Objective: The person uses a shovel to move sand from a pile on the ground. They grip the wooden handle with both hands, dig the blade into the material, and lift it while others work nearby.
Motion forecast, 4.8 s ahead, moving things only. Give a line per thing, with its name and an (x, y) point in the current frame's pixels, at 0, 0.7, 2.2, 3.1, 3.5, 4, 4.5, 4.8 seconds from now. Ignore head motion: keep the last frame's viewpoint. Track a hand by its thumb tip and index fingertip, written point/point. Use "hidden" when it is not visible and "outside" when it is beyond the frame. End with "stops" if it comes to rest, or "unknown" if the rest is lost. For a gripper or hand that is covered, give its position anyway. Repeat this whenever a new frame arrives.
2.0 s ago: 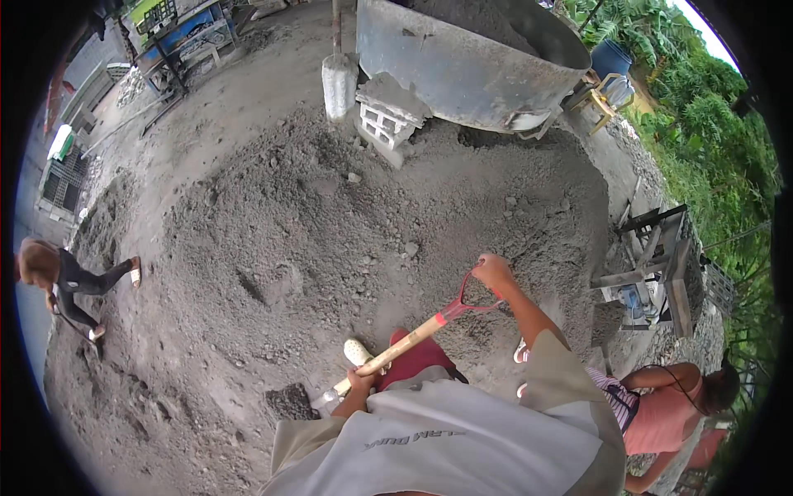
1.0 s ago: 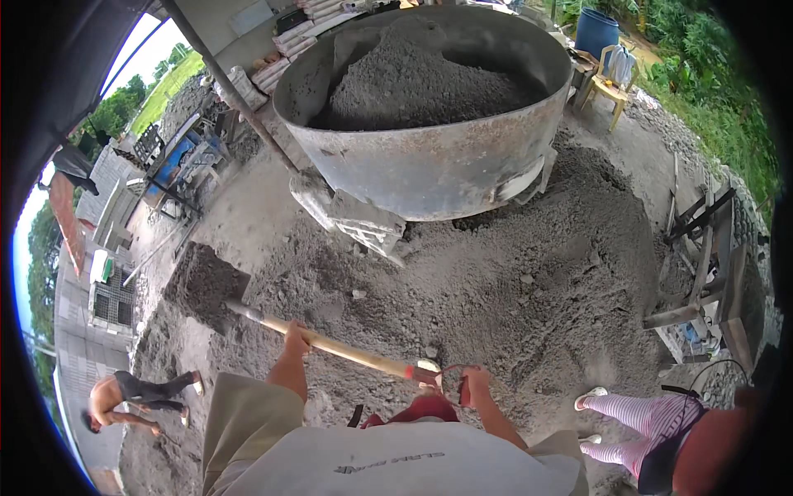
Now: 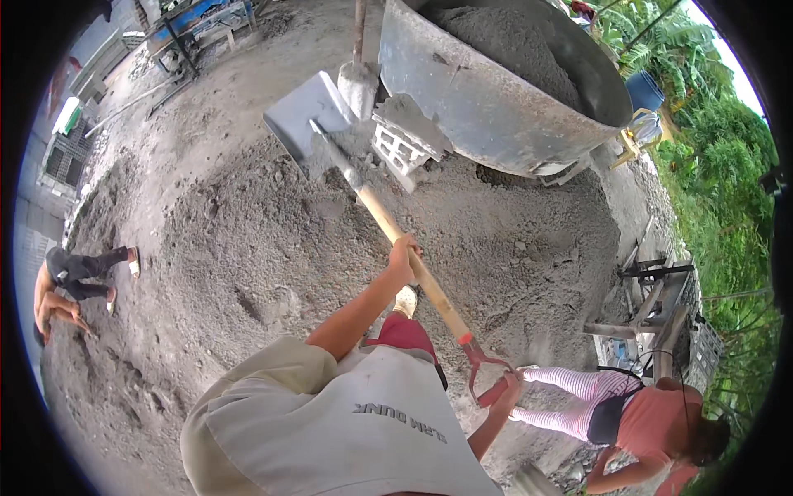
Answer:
shovel with wooden shaft and red grip: (394, 233) (340, 398) (246, 371) (317, 416) (325, 393) (338, 357) (348, 376) (336, 387)
left hand: (414, 239)/(414, 243) (348, 354)/(347, 358) (254, 378)/(255, 373) (323, 430)/(338, 426) (346, 393)/(363, 397) (340, 326)/(340, 333) (349, 359)/(347, 363) (334, 374)/(334, 377)
right hand: (506, 372)/(507, 371) (415, 461)/(405, 456) (281, 400)/(283, 390) (346, 450)/(342, 442) (371, 444)/(390, 426) (396, 441)/(406, 443) (459, 446)/(461, 448) (463, 409)/(464, 411)

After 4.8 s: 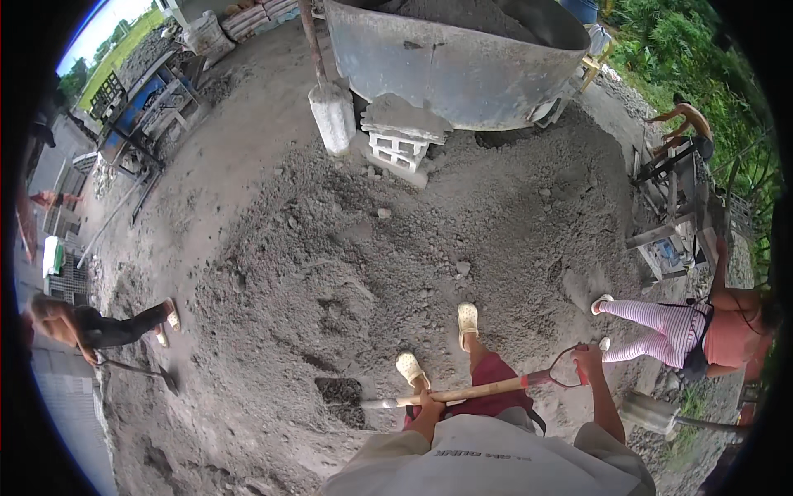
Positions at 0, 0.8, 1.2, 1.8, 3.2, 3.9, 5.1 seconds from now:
shovel with wooden shaft and red grip: (446, 396) (411, 283) (425, 126) (484, 144) (375, 487) outside (327, 486)
left hand: (433, 386)/(434, 388) (392, 273)/(394, 278) (406, 100)/(390, 101) (497, 140)/(474, 133) (356, 448)/(360, 437) outside (338, 494)/(341, 486)
right hand: (576, 352)/(578, 354) (547, 312)/(546, 312) (510, 253)/(507, 255) (547, 269)/(540, 269) outside outside outside/(359, 489)

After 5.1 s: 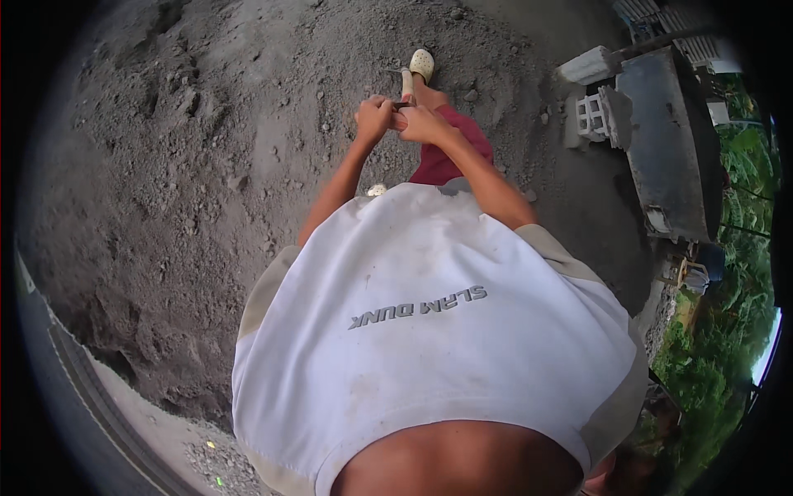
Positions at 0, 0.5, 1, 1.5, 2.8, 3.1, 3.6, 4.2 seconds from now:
shovel with wooden shaft and red grip: (406, 87) (417, 46) (393, 72) (435, 129) (476, 145) (462, 165) (520, 194) (546, 202)
left hand: (387, 105)/(390, 110) (393, 52)/(403, 51) (350, 87)/(353, 78) (425, 165)/(428, 167) (450, 130)/(453, 136) (441, 142)/(441, 144) (469, 170)/(468, 174) (478, 190)/(478, 196)
right hand: (404, 133)/(407, 125) (421, 88)/(423, 81) (364, 109)/(367, 99) (436, 184)/(438, 175) (542, 212)/(543, 218) (528, 253)/(530, 259) (605, 250)/(604, 254) (634, 207)/(634, 211)

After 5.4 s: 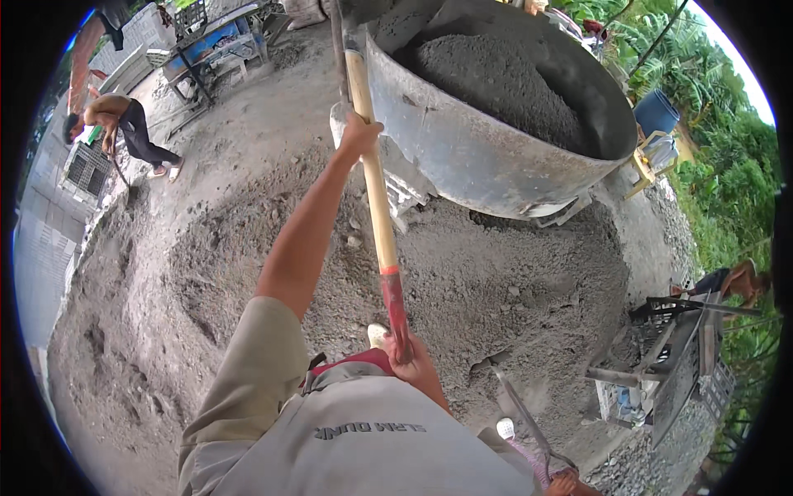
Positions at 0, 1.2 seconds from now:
shovel with wooden shaft and red grip: (369, 155) (234, 358)
left hand: (386, 127)/(365, 120) (263, 337)/(265, 338)
right hand: (406, 327)/(396, 330) (246, 402)/(261, 387)

